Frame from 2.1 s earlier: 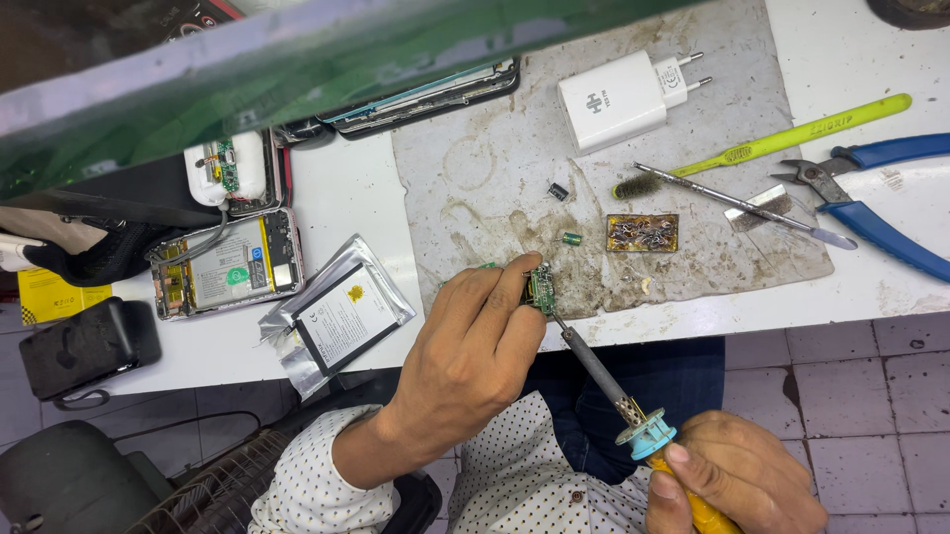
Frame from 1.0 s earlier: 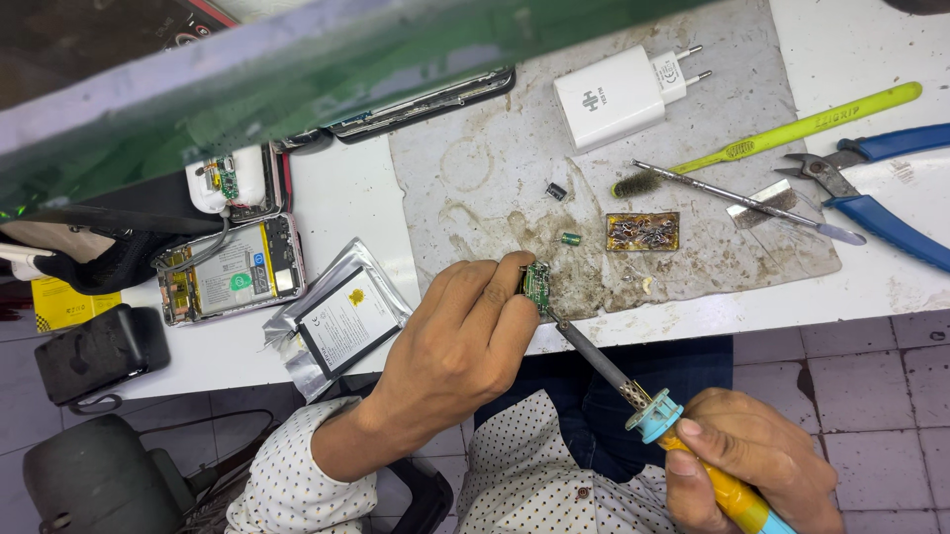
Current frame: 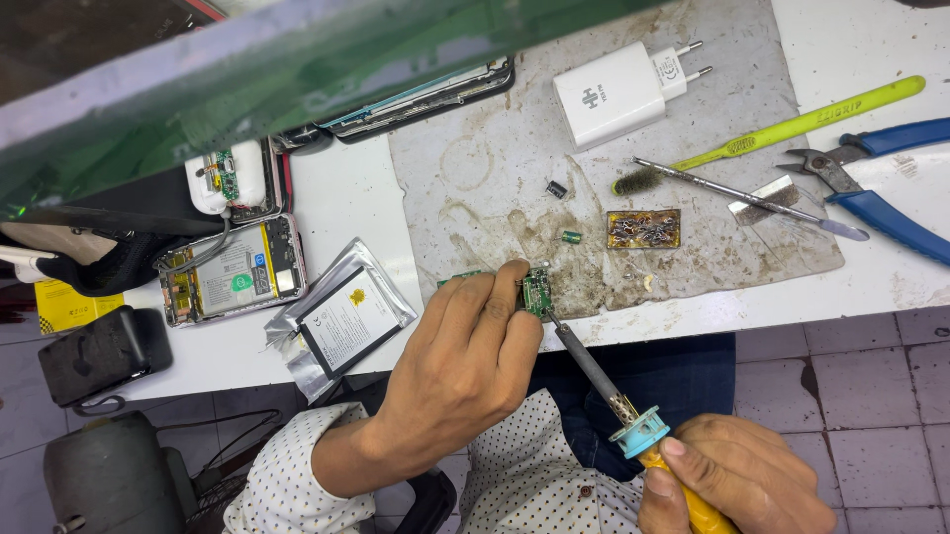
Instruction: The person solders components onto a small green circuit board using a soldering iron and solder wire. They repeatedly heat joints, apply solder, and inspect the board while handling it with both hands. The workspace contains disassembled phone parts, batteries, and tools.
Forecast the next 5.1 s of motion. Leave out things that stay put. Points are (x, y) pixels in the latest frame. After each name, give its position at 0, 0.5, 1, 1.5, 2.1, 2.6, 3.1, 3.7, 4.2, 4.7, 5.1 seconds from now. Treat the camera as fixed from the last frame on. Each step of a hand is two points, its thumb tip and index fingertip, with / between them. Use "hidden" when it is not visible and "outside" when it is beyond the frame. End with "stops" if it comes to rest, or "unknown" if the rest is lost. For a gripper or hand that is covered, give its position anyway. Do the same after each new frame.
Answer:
yellow and blue soldering iron: (641, 433) (695, 424) (703, 407) (714, 440) (690, 433) (690, 432) (669, 451) (747, 449) (705, 402) (836, 461) (694, 394)
green circuit board with yellow transformer: (536, 292) (533, 298) (510, 304) (538, 310) (533, 311) (535, 312) (534, 314) (531, 302) (535, 301) (520, 301) (522, 303)
small black capacitor: hidden hidden (450, 230) (490, 134) stops
left hand: (515, 309)/(506, 317) (500, 344)/(489, 346) (461, 275)/(441, 222) (546, 335)/(531, 278) (547, 348)/(534, 286) (548, 345)/(536, 290) (545, 342)/(539, 300) (539, 317)/(527, 279) (542, 322)/(531, 283) (534, 315)/(520, 279) (536, 325)/(520, 287)
right hand: (658, 445)/(674, 432) (722, 441)/(742, 427) (730, 449)/(737, 407) (750, 449)/(745, 420) (714, 452)/(731, 438) (711, 456)/(732, 440) (661, 469)/(671, 477) (771, 469)/(802, 450) (733, 415)/(760, 403) (826, 487)/(860, 448) (741, 429)/(781, 409)

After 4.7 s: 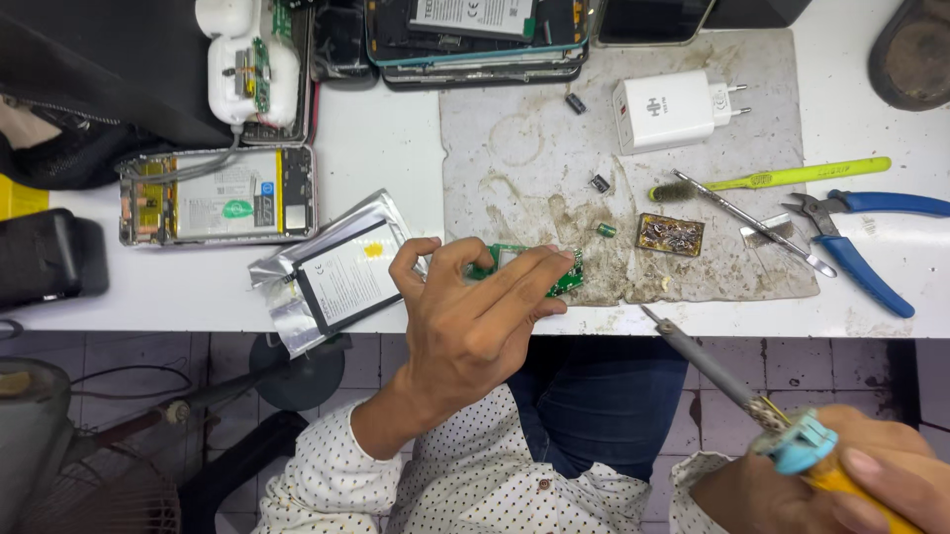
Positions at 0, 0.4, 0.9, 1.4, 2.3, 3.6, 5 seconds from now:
yellow and blue soldering iron: (797, 444) (689, 381) (700, 366) (671, 390) (724, 402) outside hidden
green circuit board with yellow transformer: (563, 273) (561, 275) (559, 272) (558, 276) (562, 274) (532, 270) (453, 275)
left hand: (566, 290)/(565, 251) (564, 300)/(561, 259) (565, 300)/(561, 259) (564, 301)/(562, 259) (567, 299)/(563, 258) (545, 325)/(518, 235) (417, 318)/(466, 240)
right hand: (789, 465)/(815, 433) (734, 412)/(762, 397) (752, 392)/(771, 371) (676, 414)/(725, 403) (756, 422)/(806, 408) outside (589, 229)/(602, 199)

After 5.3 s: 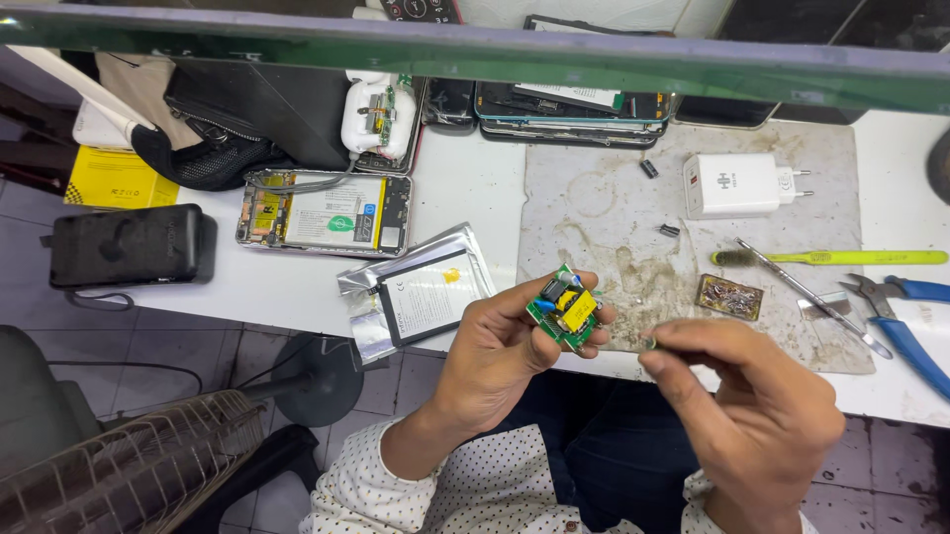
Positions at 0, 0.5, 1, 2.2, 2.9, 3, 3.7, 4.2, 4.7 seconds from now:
green circuit board with yellow transformer: (566, 309) (570, 316) (572, 322) (577, 330) (583, 336) (585, 338) (587, 332) (592, 327) (608, 325)
small green capacitor: (649, 343) (602, 363) (590, 361) (596, 358) (590, 367) (590, 369) hidden hidden (649, 339)
left hand: (544, 341)/(583, 279) (565, 355)/(582, 276) (573, 359)/(576, 279) (575, 361)/(577, 283) (577, 359)/(584, 289) (578, 360)/(586, 293) (588, 351)/(590, 295) (603, 348)/(598, 295) (622, 380)/(602, 275)
right hand: (650, 341)/(671, 317) (618, 374)/(632, 344) (608, 370)/(619, 343) (605, 362)/(626, 345) (599, 362)/(616, 355) (600, 361)/(618, 356) (615, 348)/(616, 343) (620, 344)/(616, 339) (629, 344)/(652, 322)

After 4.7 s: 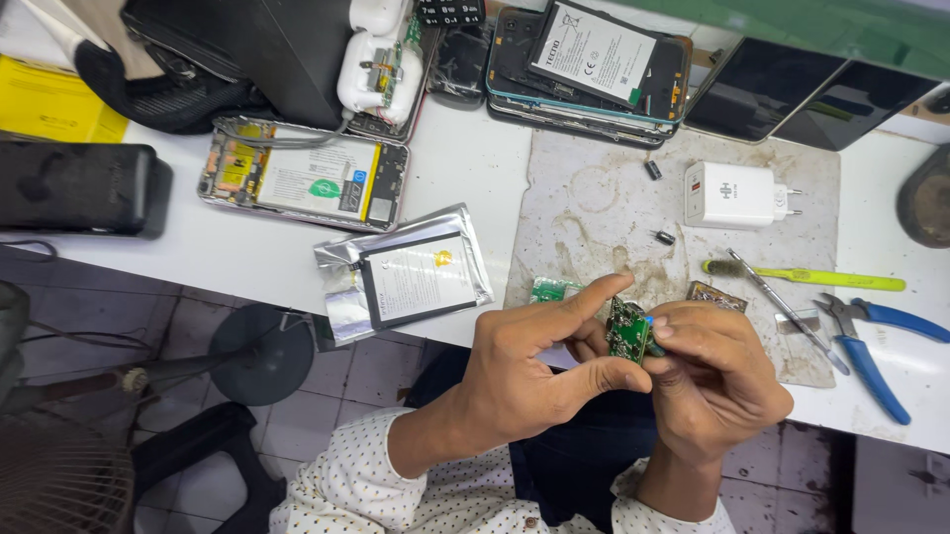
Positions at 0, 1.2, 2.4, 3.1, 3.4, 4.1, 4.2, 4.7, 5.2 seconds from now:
green circuit board with yellow transformer: (628, 331) (631, 353) stops
small green capacitor: (653, 346) hidden (663, 369) (665, 367) (662, 368) (658, 365) stops
left hand: (642, 389)/(628, 279) (643, 408)/(627, 345) (648, 411)/(653, 337) (651, 410)/(646, 352) (651, 411)/(661, 333) (648, 410)/(660, 330) (647, 411)/(658, 332) (650, 410)/(649, 339) (647, 406)/(636, 356)
right hand: (646, 351)/(670, 331) (650, 350)/(671, 348) (658, 366)/(673, 371) (657, 365)/(675, 369) (656, 366)/(672, 373) (653, 353)/(672, 343) stops

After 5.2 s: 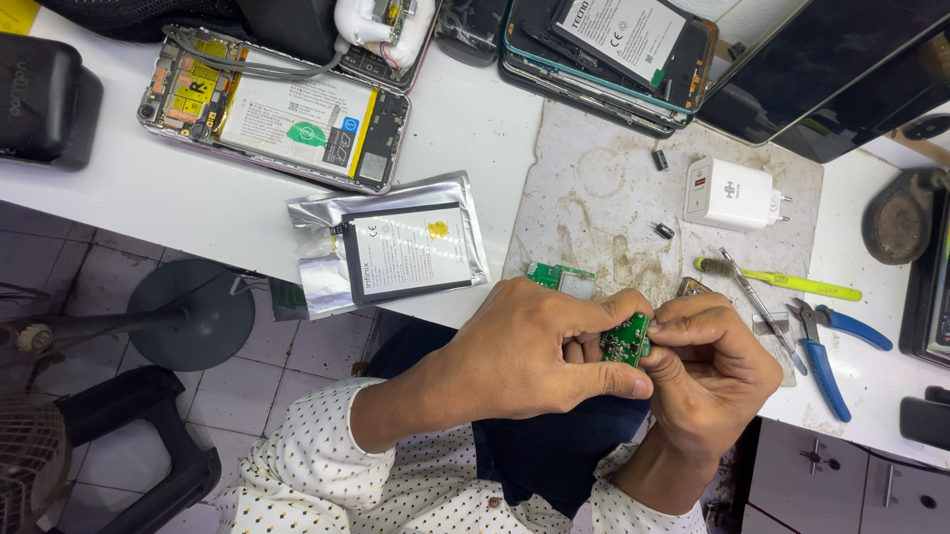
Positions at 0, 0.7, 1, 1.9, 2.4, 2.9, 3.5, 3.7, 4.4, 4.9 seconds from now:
green circuit board with yellow transformer: (625, 340) (621, 342) (636, 368) (710, 427) (705, 428) (705, 427) (702, 420) (705, 418) (690, 379) (656, 331)
small green capacitor: (646, 347) (639, 347) (653, 369) (719, 467) (710, 459) (712, 460) (710, 451) (711, 445) hidden hidden
left hand: (642, 397)/(625, 343) (636, 399)/(645, 310) (639, 415)/(657, 312) (694, 438)/(733, 397) (710, 449)/(721, 401) (729, 457)/(725, 403) (728, 442)/(720, 395) (711, 439)/(709, 396) (705, 412)/(715, 358) (644, 356)/(663, 326)
right hand: (642, 347)/(659, 336) (631, 346)/(655, 336) (656, 379)/(687, 339) (692, 435)/(772, 445) (690, 464)/(750, 447) (685, 463)/(747, 445) (677, 449)/(740, 435) (682, 443)/(747, 428) (681, 404)/(731, 400) (659, 357)/(678, 357)

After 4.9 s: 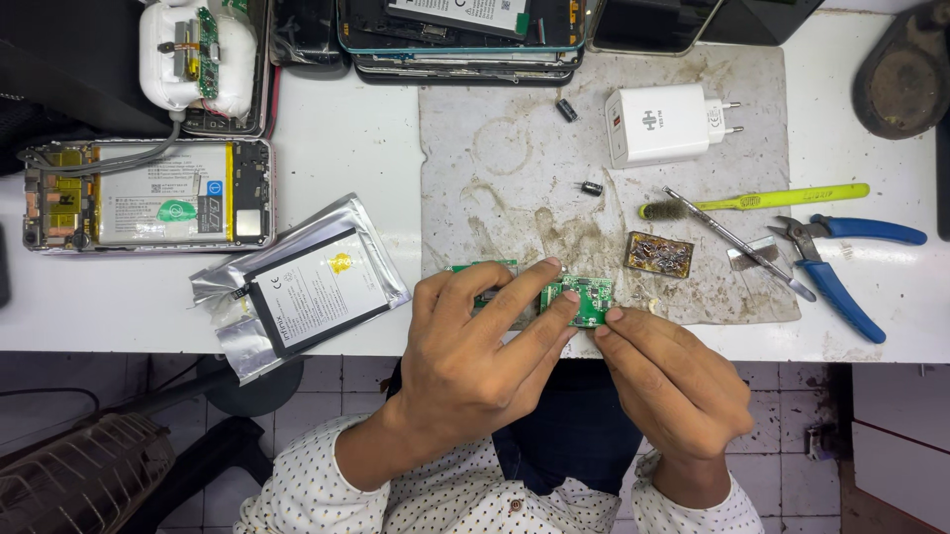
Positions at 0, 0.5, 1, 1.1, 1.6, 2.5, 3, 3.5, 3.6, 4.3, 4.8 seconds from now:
green circuit board with yellow transformer: (579, 301) (578, 299) (579, 292) (581, 293) (581, 297) (586, 295) (583, 302) (582, 301) (588, 316) (620, 446) (621, 457)
left hand: (568, 333)/(572, 298) (570, 334)/(569, 300) (574, 331)/(580, 289) (575, 331)/(579, 287) (568, 313)/(576, 288) (551, 307)/(570, 283) (558, 319)/(567, 295) (554, 321)/(565, 296) (556, 338)/(570, 308) (585, 465)/(591, 437) (573, 465)/(594, 440)
right hand: (599, 325)/(611, 323) (602, 324)/(612, 317) (603, 307)/(620, 300) (605, 301)/(623, 295) (594, 307)/(621, 297) (597, 303)/(619, 301) (595, 311)/(608, 318) (600, 318)/(632, 326) (606, 331)/(652, 335) (625, 467)/(707, 468) (618, 488)/(675, 470)

